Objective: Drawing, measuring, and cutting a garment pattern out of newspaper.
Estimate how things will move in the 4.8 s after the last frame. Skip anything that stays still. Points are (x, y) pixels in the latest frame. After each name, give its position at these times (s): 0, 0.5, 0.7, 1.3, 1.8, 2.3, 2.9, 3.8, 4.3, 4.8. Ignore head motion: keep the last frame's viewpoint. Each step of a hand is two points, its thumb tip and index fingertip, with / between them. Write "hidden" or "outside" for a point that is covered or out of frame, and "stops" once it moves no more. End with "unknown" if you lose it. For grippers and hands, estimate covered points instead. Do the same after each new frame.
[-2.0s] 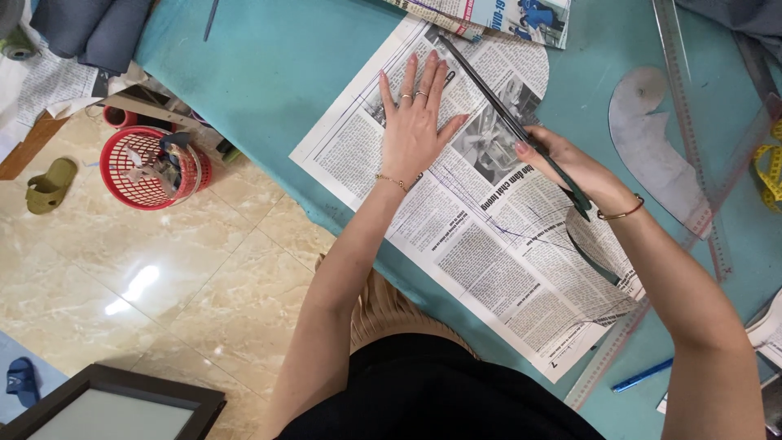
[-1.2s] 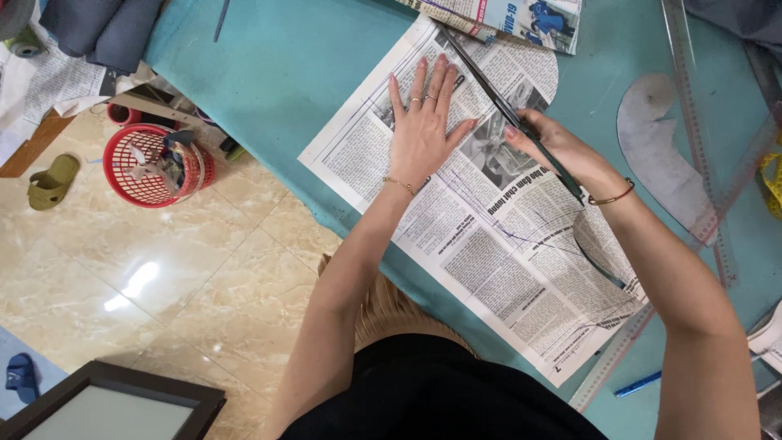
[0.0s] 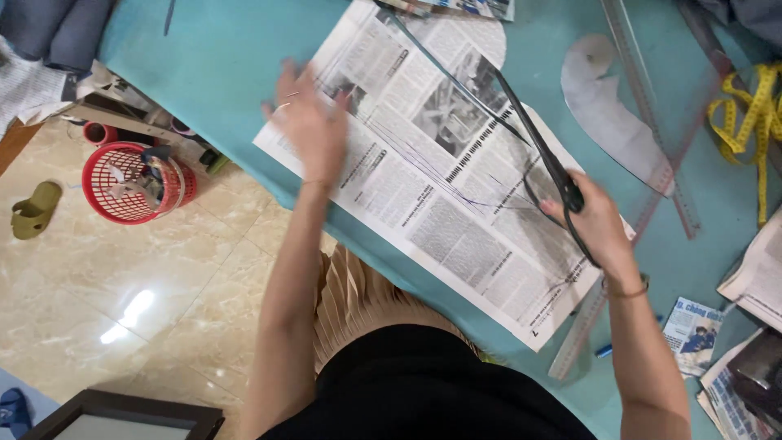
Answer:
large black tailor's scissors: (550, 161) (549, 275) (524, 302) (391, 306) (311, 332) (316, 303) (326, 283) (329, 261) (338, 243) (345, 236)
black-and-white newspaper pattern piece: (442, 186) (502, 227) (520, 261) (499, 241) (499, 241) (492, 238) stops
left hand: (345, 98)/(309, 65) (366, 149)/(363, 146) (389, 181)/(387, 176) (359, 203)/(368, 186) (355, 198)/(362, 168) (357, 208)/(358, 185) (356, 209)/(356, 187) stops
right hand: (538, 207)/(559, 179) (532, 308)/(553, 289) (508, 326)/(526, 307) (365, 326)/(389, 311) (288, 356)/(312, 328) (299, 320)/(314, 298) (309, 296)/(327, 276) (309, 272)/(321, 256) (323, 253)/(326, 241) (333, 243)/(327, 243)

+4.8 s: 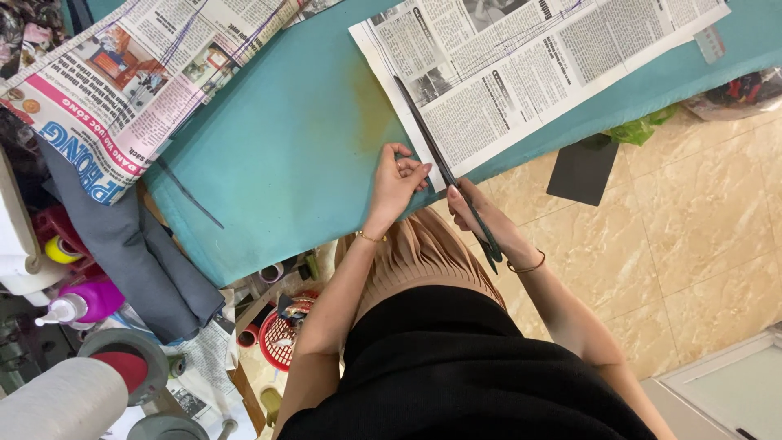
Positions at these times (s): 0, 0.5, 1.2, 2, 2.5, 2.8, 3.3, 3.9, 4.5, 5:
large black tailor's scissors: (448, 178) (443, 166) (433, 152) (424, 137) (427, 135) (428, 135) (427, 140) (523, 150) (640, 117) (631, 94)
black-and-white newspaper pattern piece: (529, 40) (530, 40) (535, 43) (531, 41) (537, 44) (540, 43) (536, 37) (536, 37) (607, 23) outside
narrow white paper strip: hidden hidden hidden (391, 106) (397, 108) (399, 107) (390, 112) (371, 43) outside outside
left hand: (427, 165)/(409, 155) (428, 167)/(409, 157) (426, 170)/(410, 159) (428, 179)/(412, 166) (432, 179)/(417, 168) (435, 179)/(419, 169) (416, 171)/(405, 162) (373, 58)/(352, 18) outside (420, 7)/(415, 18)
right hand: (449, 191)/(444, 199) (443, 175)/(442, 190) (431, 161)/(430, 172) (419, 146)/(423, 156) (420, 146)/(427, 155) (421, 146)/(426, 156) (423, 153)/(427, 154) (528, 170)/(508, 161) (647, 134)/(620, 128) (640, 116)/(615, 105)

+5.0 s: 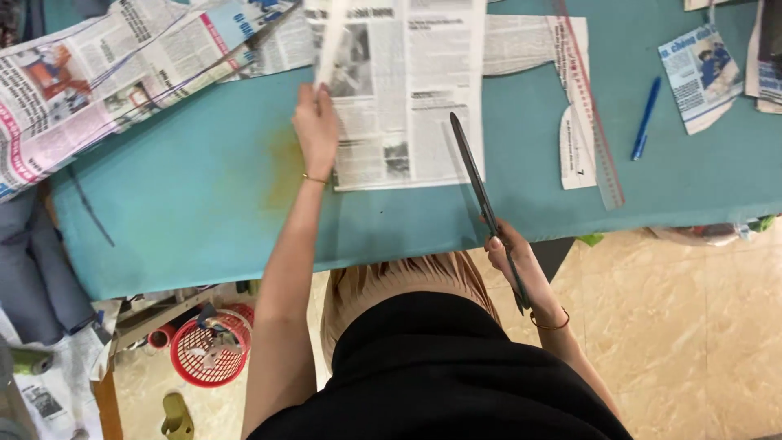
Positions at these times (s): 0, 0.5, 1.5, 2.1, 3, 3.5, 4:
large black tailor's scissors: (490, 215) (468, 209) (450, 292) (436, 266) (436, 260) (434, 238) (433, 233)
black-and-white newspaper pattern piece: (403, 31) (417, 59) (417, 71) (416, 76) (419, 77) (421, 76) (422, 84)
narrow white paper strip: (328, 49) (279, 75) (235, 98) stops
left hand: (323, 89)/(319, 96) (262, 120)/(248, 106) (377, 192)/(368, 166) (374, 194)/(380, 181) (375, 198)/(381, 185) (377, 202)/(384, 188) (380, 212)/(387, 200)
right hand: (488, 239)/(480, 220) (472, 226)/(460, 214) (453, 320)/(445, 289) (437, 293)/(432, 270) (431, 277)/(428, 261) (428, 258)/(425, 243) (426, 247)/(419, 241)

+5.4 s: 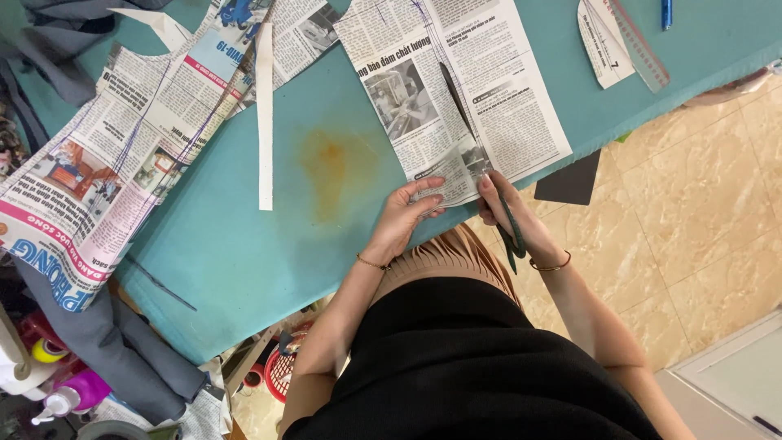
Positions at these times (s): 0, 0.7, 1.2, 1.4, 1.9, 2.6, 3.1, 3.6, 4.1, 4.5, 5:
large black tailor's scissors: (483, 165) (480, 145) (477, 135) (477, 134) (495, 178) (492, 160) (496, 147) (500, 132) (505, 117) (507, 106) (504, 93)
black-and-white newspaper pattern piece: (446, 51) (449, 55) (449, 57) (449, 57) (461, 97) (454, 76) stops
left hand: (438, 197)/(444, 183) (442, 205)/(448, 189) (444, 208)/(450, 193) (444, 210)/(449, 194) (439, 215)/(459, 186) (412, 117)/(392, 83) stops
right hand: (481, 178)/(473, 195) (478, 158)/(471, 166) (476, 148)/(471, 158) (475, 147)/(473, 161) (496, 192)/(491, 197) (491, 174)/(490, 177) (499, 159)/(489, 166) (503, 145)/(490, 153) (507, 131)/(496, 136) (510, 119)/(500, 123) (506, 107)/(497, 113)

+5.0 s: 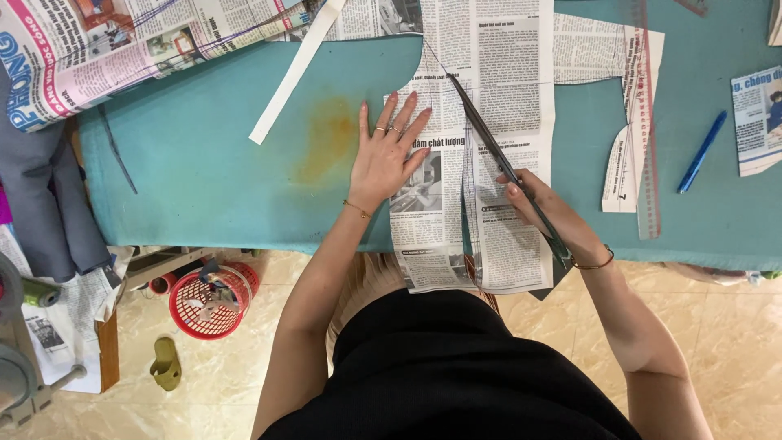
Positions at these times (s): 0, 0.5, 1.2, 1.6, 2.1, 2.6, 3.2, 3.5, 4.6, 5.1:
large black tailor's scissors: (511, 174) (507, 159) (505, 140) (506, 140) (550, 181) (628, 143) (630, 136) stops
black-and-white newspaper pattern piece: (474, 137) (474, 137) (474, 137) (474, 137) (474, 137) (481, 155) (475, 156) (454, 146) (435, 128) (435, 128)
newspaper pattern piece with pink and blue print: (147, 27) (147, 27) (147, 27) (147, 27) (147, 27) (147, 27) (147, 27) (147, 27) (150, 36) (285, 91)
left hand: (428, 150)/(428, 110) (429, 149)/(426, 110) (428, 147)/(422, 109) (427, 147)/(421, 110) (416, 159)/(386, 123) (403, 228)/(385, 199) (390, 223)/(393, 220) (388, 219)/(390, 208) (269, 46)/(261, 27) (346, 139)/(353, 122)
right hand: (506, 186)/(496, 185) (504, 173)/(493, 174) (500, 155)/(494, 155) (502, 153)/(493, 154) (546, 212)/(540, 190) (599, 178)/(650, 145) (540, 134)/(567, 112) (520, 99)/(523, 99) (479, 231)/(473, 220) (500, 231)/(509, 218)

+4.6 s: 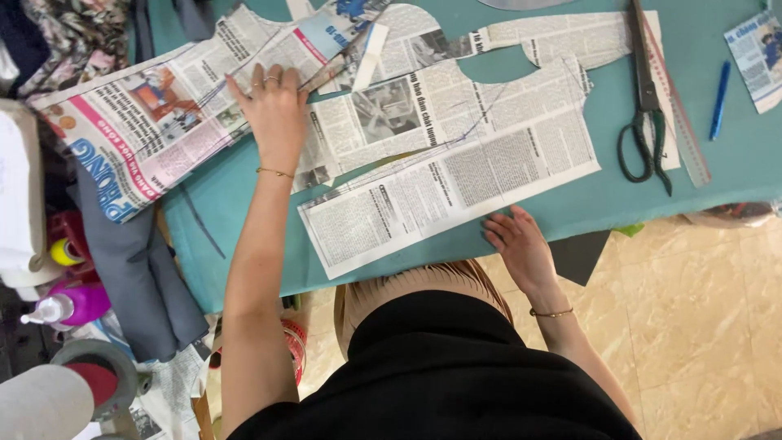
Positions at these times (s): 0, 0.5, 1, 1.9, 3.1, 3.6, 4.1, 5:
newspaper pattern piece with pink and blue print: (208, 98) (333, 113) (389, 162) (375, 144) stops
yellow measuring tape: hidden hidden hidden outside (604, 38) (530, 84) (538, 80) (549, 75)
left hand: (298, 90)/(289, 75) (382, 152)/(386, 136) (466, 175)/(455, 138) (457, 144)/(436, 113) (452, 147)/(439, 113) (436, 150)/(432, 108) stops
right hand: (522, 218)/(513, 209) (543, 213)/(549, 199) (565, 177)/(578, 160) outside (507, 124)/(519, 123) (438, 122)/(447, 126) (439, 122)/(446, 125) (455, 143)/(463, 137)

